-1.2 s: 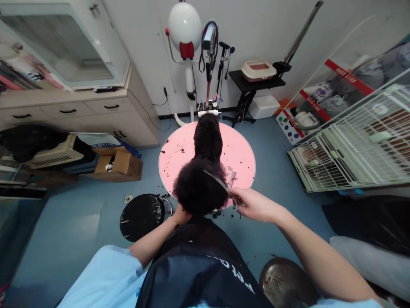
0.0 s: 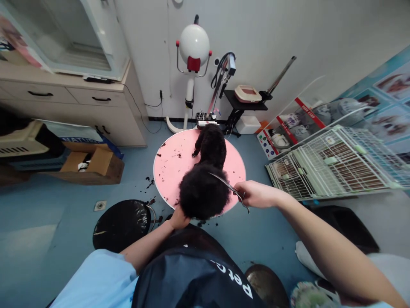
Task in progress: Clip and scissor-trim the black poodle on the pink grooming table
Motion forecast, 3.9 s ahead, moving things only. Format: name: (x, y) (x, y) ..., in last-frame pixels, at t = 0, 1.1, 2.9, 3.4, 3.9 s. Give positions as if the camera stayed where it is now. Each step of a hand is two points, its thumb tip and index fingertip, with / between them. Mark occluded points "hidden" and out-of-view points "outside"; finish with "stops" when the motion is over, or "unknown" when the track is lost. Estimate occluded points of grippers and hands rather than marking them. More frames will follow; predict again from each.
curved grooming scissors: (232, 188) (224, 188) (229, 203) (223, 202) (228, 199)
black poodle: (206, 175) (210, 176) (209, 171) (213, 170) (216, 170)
left hand: (189, 213)/(195, 206) (195, 216)/(201, 209) (200, 203)/(200, 209) unknown
right hand: (247, 204)/(241, 200) (241, 205)/(237, 197) (225, 216)/(228, 206) (215, 214)/(216, 205) (219, 215)/(219, 208)

